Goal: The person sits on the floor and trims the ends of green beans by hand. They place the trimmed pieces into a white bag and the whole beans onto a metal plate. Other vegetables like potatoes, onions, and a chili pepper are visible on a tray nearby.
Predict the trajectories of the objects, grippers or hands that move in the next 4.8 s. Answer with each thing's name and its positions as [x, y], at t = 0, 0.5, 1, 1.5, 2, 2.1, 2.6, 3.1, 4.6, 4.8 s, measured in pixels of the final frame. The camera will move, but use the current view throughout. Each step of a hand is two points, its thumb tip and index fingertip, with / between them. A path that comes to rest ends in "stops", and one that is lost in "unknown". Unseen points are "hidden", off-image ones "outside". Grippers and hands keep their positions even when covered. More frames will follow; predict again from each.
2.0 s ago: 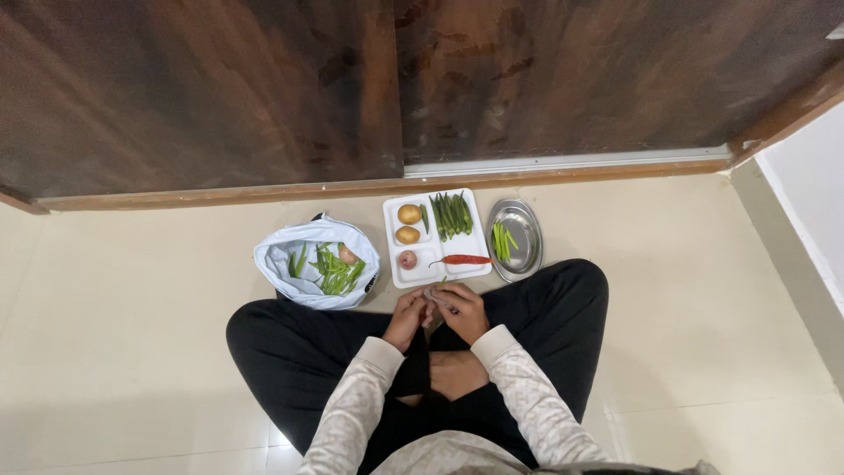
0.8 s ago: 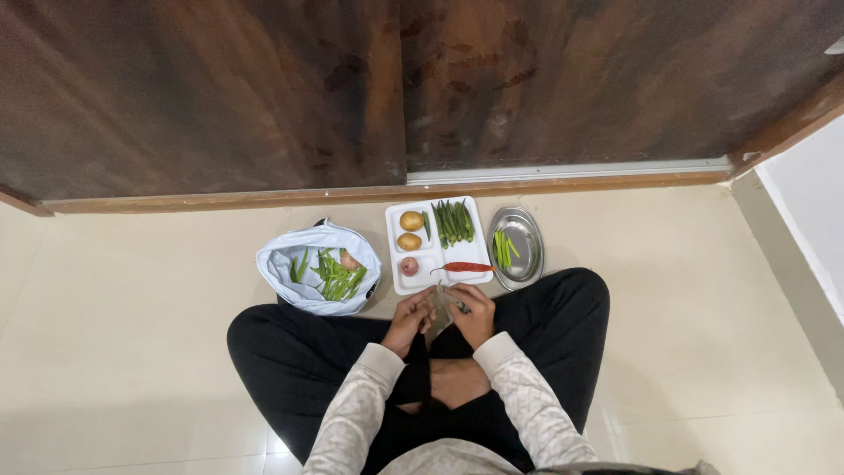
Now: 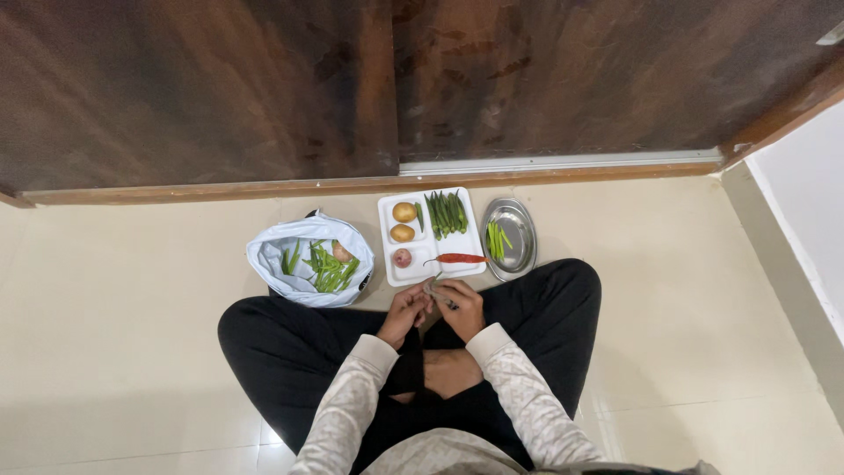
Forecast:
small grey cutter: [444, 300] [442, 297] [466, 276] [465, 280] [442, 294] [438, 296] [448, 287] [450, 297] stops
light green bean: [431, 282] [425, 291] [429, 290] [420, 282] [421, 281] [422, 288] [426, 290] [473, 243] hidden hidden
left hand: [425, 303]/[434, 281] [422, 299]/[431, 283] [420, 302]/[428, 286] [413, 295]/[423, 281] [414, 295]/[423, 281] [417, 298]/[427, 283] [422, 301]/[434, 283] [466, 251]/[473, 235] [339, 285]/[337, 271] [333, 278]/[333, 264]
right hand: [438, 296]/[436, 285] [436, 297]/[435, 285] [464, 272]/[466, 261] [461, 278]/[465, 268] [437, 294]/[438, 281] [431, 295]/[431, 284] [443, 287]/[444, 274] [444, 301]/[445, 292] [438, 299]/[440, 288] [439, 298]/[440, 288]

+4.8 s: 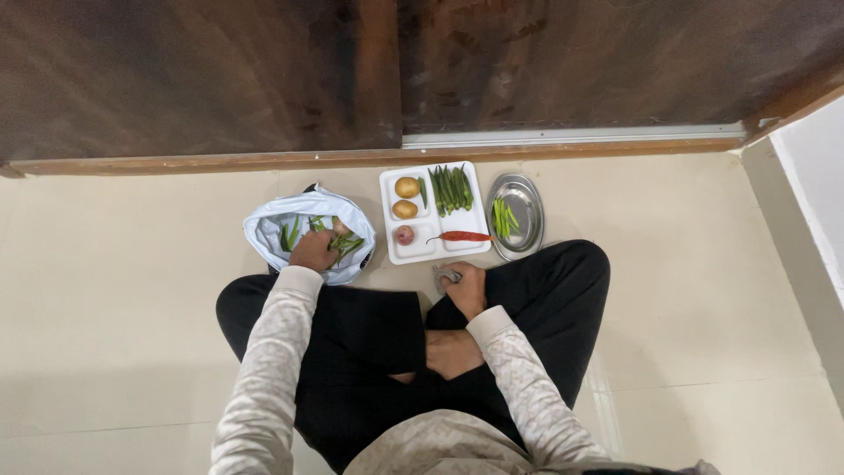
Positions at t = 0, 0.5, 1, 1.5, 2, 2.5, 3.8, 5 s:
left hand: [335, 254]/[335, 240] [320, 242]/[317, 239] [335, 267]/[329, 253] [315, 246]/[309, 239] [425, 276]/[432, 265] [428, 267]/[433, 271] [420, 268]/[429, 257] [418, 266]/[429, 256]
right hand: [442, 277]/[443, 266] [443, 274]/[445, 263] [442, 276]/[444, 265] [443, 272]/[446, 260] [442, 270]/[441, 255] [439, 273]/[438, 257] [433, 277]/[427, 264] [431, 277]/[424, 265]

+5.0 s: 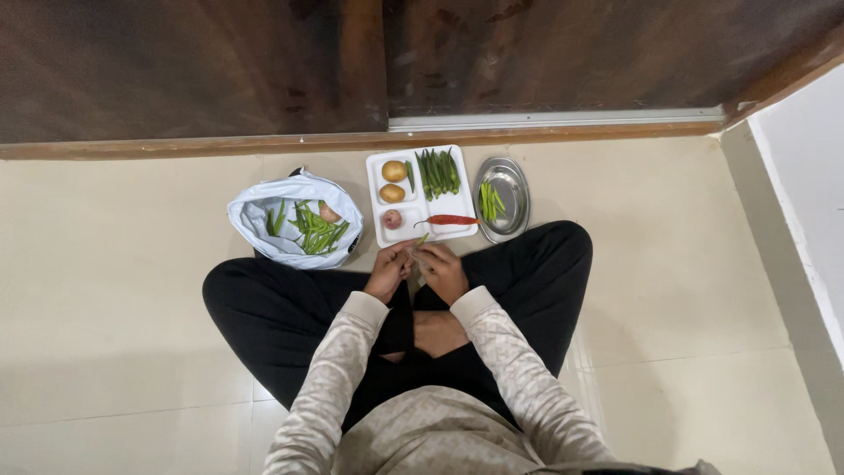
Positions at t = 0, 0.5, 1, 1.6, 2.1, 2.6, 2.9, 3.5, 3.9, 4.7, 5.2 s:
small grey cutter: [426, 263] [429, 259] [435, 252] [436, 251] [427, 260] [433, 253] [435, 253] [445, 257] [450, 263] [440, 259] [439, 260]
light green bean: [419, 241] [421, 241] [420, 252] [420, 253] [415, 251] [417, 252] [420, 249] [445, 210] [488, 203] hidden hidden
left hand: [409, 251]/[420, 242] [413, 254]/[422, 246] [416, 259]/[426, 251] [415, 256]/[423, 249] [414, 255]/[423, 253] [414, 259]/[421, 247] [413, 254]/[422, 244] [437, 221]/[446, 210] [488, 206]/[486, 201] [312, 232]/[313, 225] [301, 225]/[301, 217]
right hand: [423, 263]/[416, 250] [427, 257]/[423, 242] [431, 254]/[428, 237] [430, 253]/[429, 237] [423, 257]/[420, 246] [429, 254]/[426, 239] [431, 255]/[428, 241] [444, 259]/[443, 251] [445, 261]/[446, 256] [435, 263]/[435, 253] [434, 261]/[435, 251]

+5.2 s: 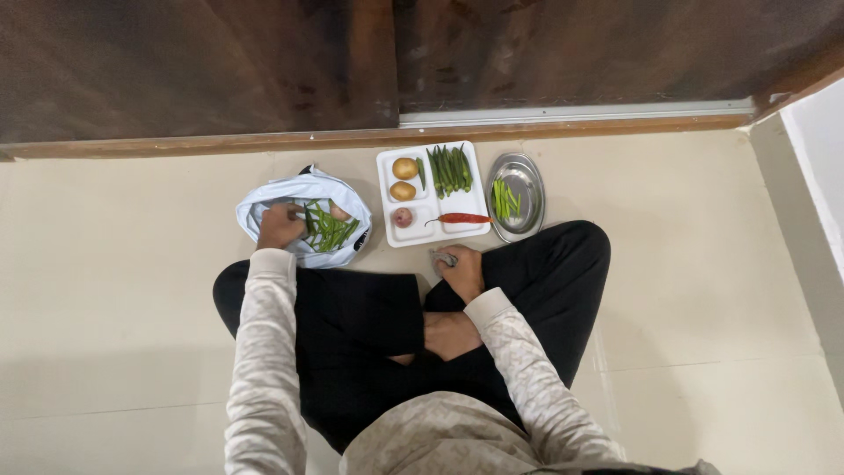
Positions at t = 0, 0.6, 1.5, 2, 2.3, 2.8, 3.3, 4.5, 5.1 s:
small grey cutter: [444, 259] [448, 255] [438, 261] [452, 250] [449, 253] [427, 260] [430, 258] [438, 256] [437, 254]
dark green okra pod: hidden [287, 232] [432, 239] [430, 250] [429, 249] [433, 243] [422, 244] [423, 246] [431, 238]
left hand: [307, 221]/[307, 214] [292, 235]/[285, 237] [423, 251]/[432, 254] [423, 253]/[434, 244] [421, 251]/[434, 244] [417, 251]/[428, 247] [416, 244]/[424, 254] [420, 249]/[428, 254] [421, 251]/[431, 245]
right hand: [439, 260]/[440, 249] [443, 256]/[442, 241] [436, 260]/[432, 249] [446, 252]/[444, 237] [445, 253]/[443, 238] [429, 266]/[420, 256] [433, 256]/[426, 247] [440, 253]/[435, 242] [439, 253]/[432, 242]

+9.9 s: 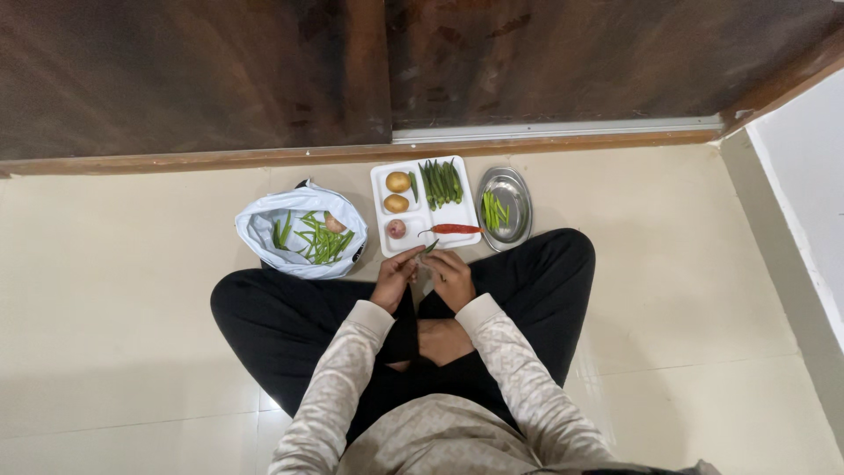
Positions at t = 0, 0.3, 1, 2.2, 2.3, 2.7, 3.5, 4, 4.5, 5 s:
small grey cutter: [433, 269] [435, 265] [432, 265] [446, 259] [446, 262] [447, 262] [446, 261] [454, 256] [457, 249] [434, 266]
dark green okra pod: hidden hidden hidden hidden hidden hidden hidden hidden [337, 249] [423, 252]
left hand: [416, 264]/[423, 251] [421, 265]/[424, 255] [410, 254]/[424, 254] [314, 232]/[323, 226] [305, 234]/[306, 233] [347, 255]/[332, 230] [310, 225]/[306, 220] [321, 221]/[321, 211] [344, 250]/[348, 250] [418, 266]/[422, 258]
right hand: [434, 268]/[427, 258] [438, 261]/[431, 250] [436, 262]/[429, 255] [444, 260]/[442, 248] [443, 262]/[440, 249] [442, 259]/[438, 249] [442, 260]/[439, 248] [450, 255]/[447, 242] [450, 247]/[452, 235] [434, 269]/[429, 256]

